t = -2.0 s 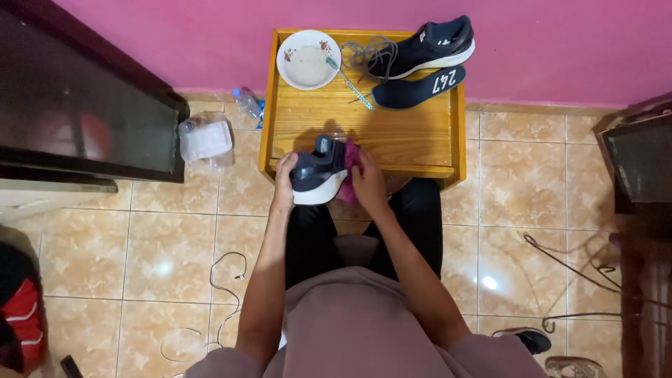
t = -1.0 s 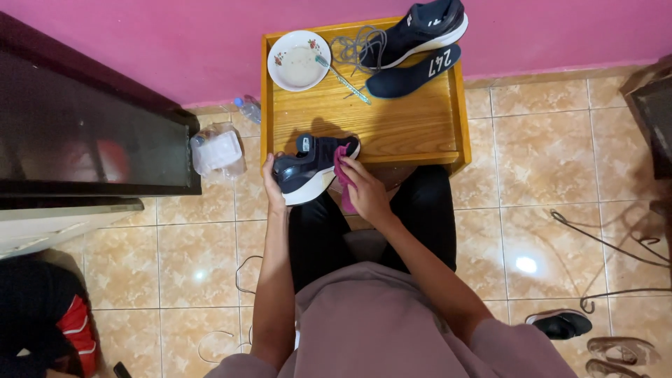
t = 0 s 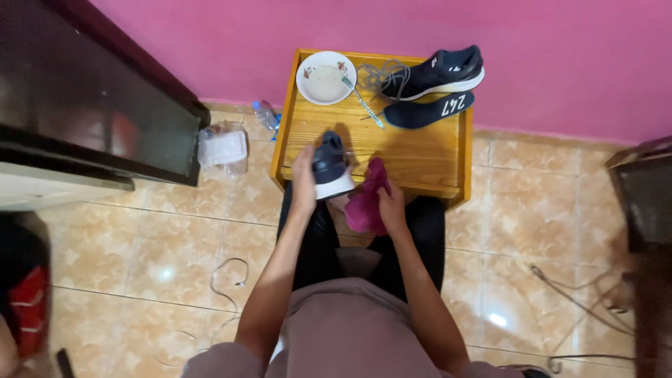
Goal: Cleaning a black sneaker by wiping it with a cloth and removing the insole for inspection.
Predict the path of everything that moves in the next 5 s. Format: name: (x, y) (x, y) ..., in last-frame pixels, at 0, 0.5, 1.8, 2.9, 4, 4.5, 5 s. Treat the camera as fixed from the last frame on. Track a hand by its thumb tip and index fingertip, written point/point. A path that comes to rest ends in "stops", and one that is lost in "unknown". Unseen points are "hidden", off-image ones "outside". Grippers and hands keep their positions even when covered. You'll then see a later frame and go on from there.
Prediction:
black sneaker with white sole: (331, 166) (354, 189) (363, 159) (367, 161) (367, 165) (356, 163) (351, 162)
magenta cloth: (366, 200) (386, 224) (390, 218) (331, 223) (403, 212) (414, 207) (336, 167)
left hand: (310, 145)/(318, 143) (381, 192)/(378, 170) (355, 163)/(347, 129) (334, 199)/(330, 177) (379, 143)/(382, 136) (343, 152)/(335, 148) (330, 154)/(330, 154)
right hand: (381, 187)/(375, 171) (379, 191)/(394, 183) (387, 200)/(390, 191) (334, 219)/(321, 201) (427, 197)/(414, 197) (418, 195)/(426, 181) (341, 187)/(333, 154)

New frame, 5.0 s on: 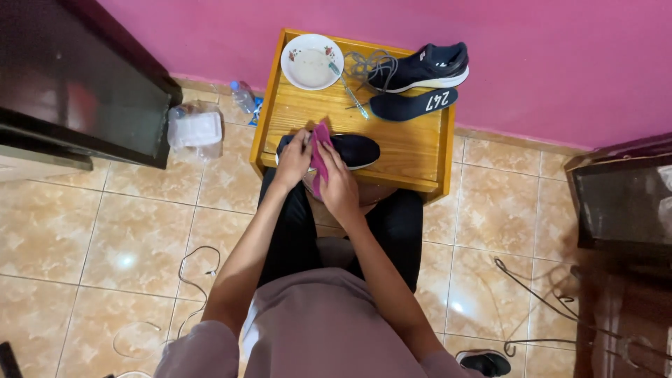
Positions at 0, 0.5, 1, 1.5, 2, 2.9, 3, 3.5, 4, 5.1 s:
magenta cloth: (319, 155) (324, 166) (333, 162) (318, 177) (321, 169) (367, 173) (354, 169) (343, 173) (359, 175) (360, 142)
left hand: (312, 142)/(312, 143) (311, 155)/(313, 158) (315, 158)/(316, 159) (307, 152)/(310, 152) (311, 154)/(313, 155) (308, 150)/(311, 153) (309, 152)/(311, 154) (323, 153)/(313, 150) (320, 154)/(313, 151) (327, 154)/(297, 127)
right hand: (323, 176)/(316, 142) (329, 177)/(322, 146) (338, 178)/(329, 151) (322, 181)/(312, 148) (324, 176)/(317, 144) (364, 193)/(368, 161) (345, 188)/(348, 156) (341, 199)/(333, 160) (363, 189)/(350, 167) (350, 151)/(364, 133)

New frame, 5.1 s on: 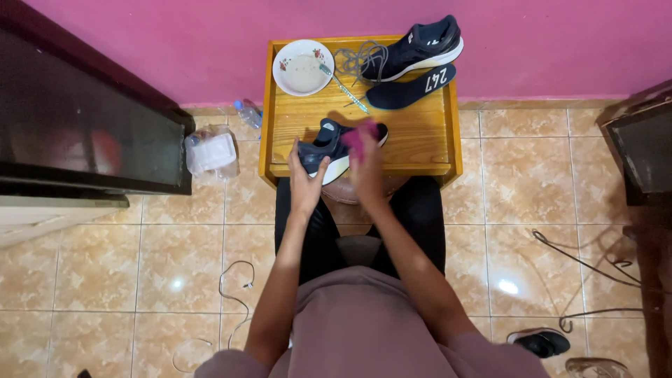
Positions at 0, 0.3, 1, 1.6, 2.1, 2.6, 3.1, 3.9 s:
magenta cloth: (359, 139) (363, 141) (365, 149) (348, 154) (353, 163) (352, 170) (361, 159) (359, 153)
left hand: (329, 156)/(296, 135) (331, 161)/(296, 137) (328, 159)/(292, 136) (328, 153)/(293, 137) (336, 159)/(299, 133) (338, 167)/(317, 134) (340, 185)/(348, 149) (330, 188)/(333, 151)
right hand: (352, 149)/(362, 129) (366, 160)/(363, 131) (369, 175)/(357, 145) (349, 177)/(339, 150) (359, 167)/(346, 144) (354, 178)/(354, 152) (370, 169)/(350, 149) (366, 153)/(345, 143)

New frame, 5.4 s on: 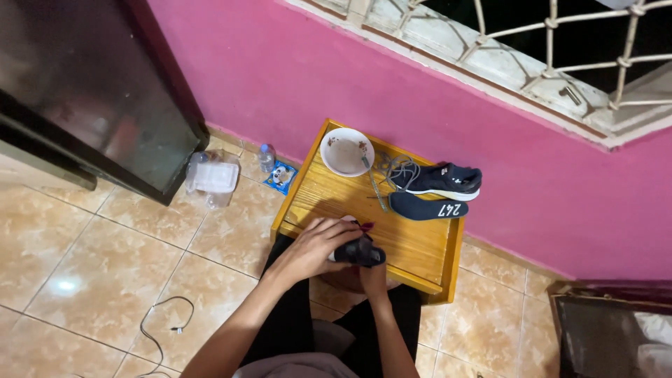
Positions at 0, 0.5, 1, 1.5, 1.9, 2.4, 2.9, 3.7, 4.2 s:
black sneaker with white sole: (356, 248) (348, 234) (348, 234) (350, 237) (342, 230) stops
magenta cloth: (365, 229) (355, 261) (334, 273) (342, 275) (382, 284) (349, 218) (344, 233) (342, 226) (355, 220)
left hand: (350, 267)/(361, 237) (346, 248)/(336, 213) (347, 248)/(331, 215) (343, 253)/(333, 220) (309, 235)/(307, 207) (327, 215)/(336, 212) (328, 222)/(331, 221) (334, 220)/(332, 223) (337, 221)/(333, 225)
right hand: (366, 243)/(368, 229) (362, 260)/(364, 243) (337, 261)/(348, 249) (359, 270)/(373, 260) (390, 280)/(393, 268) (346, 230)/(355, 213) (338, 245)/(336, 222) (342, 240)/(337, 220) (353, 243)/(349, 217)

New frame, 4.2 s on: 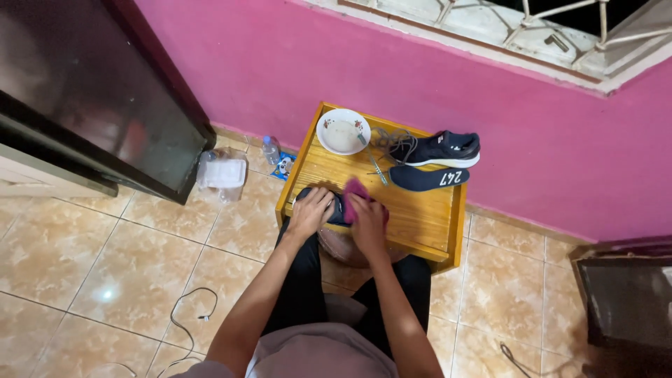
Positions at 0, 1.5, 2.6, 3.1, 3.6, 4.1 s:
black sneaker with white sole: (338, 209) (353, 215) (380, 237) (369, 236) (360, 223) (341, 217)
magenta cloth: (354, 200) (386, 244) (398, 225) (383, 215) (362, 246) (378, 217)
left hand: (334, 200)/(330, 204) (352, 244)/(327, 208) (360, 254)/(386, 227) (354, 253)/(377, 227) (337, 246)/(353, 208) (324, 241)/(318, 196)
right hand: (354, 222)/(347, 197) (392, 233)/(395, 230) (407, 243)/(400, 222) (383, 225)/(377, 212) (367, 238)/(370, 234) (381, 222)/(382, 207)

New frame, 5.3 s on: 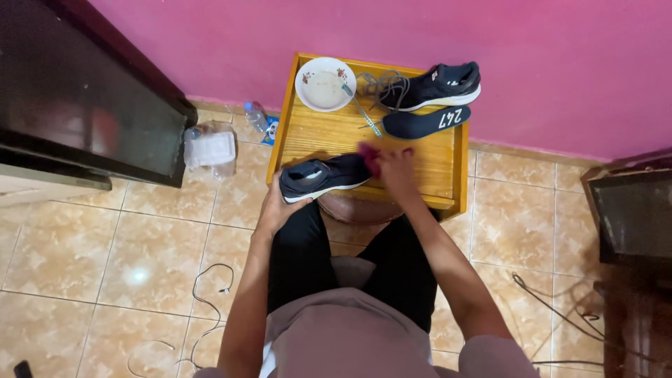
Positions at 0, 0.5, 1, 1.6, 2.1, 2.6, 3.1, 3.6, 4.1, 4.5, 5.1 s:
black sneaker with white sole: (323, 176) (324, 173) (328, 168) (338, 172) (340, 171) (328, 167) (329, 164) (329, 158) (327, 159) (339, 166) (359, 155)
magenta cloth: (370, 159) (371, 166) (336, 175) (345, 173) (351, 203) (401, 205) (417, 175) (421, 168) (431, 154) stops
left hand: (314, 200)/(289, 170) (319, 191)/(290, 167) (329, 187)/(295, 175) (339, 197)/(309, 174) (346, 191)/(317, 162) (310, 173)/(294, 173) (313, 190)/(291, 166) (325, 179)/(299, 159) (323, 181)/(298, 161) (325, 203)/(311, 170) (351, 180)/(324, 160)
right hand: (384, 170)/(375, 165) (368, 184)/(371, 173) (336, 206)/(331, 184) (342, 209)/(336, 202) (367, 207)/(360, 182) (416, 203)/(416, 196) (432, 179)/(461, 156) (429, 173)/(426, 157) (422, 178)/(433, 161) (413, 202)/(418, 187) (433, 169)/(434, 166)

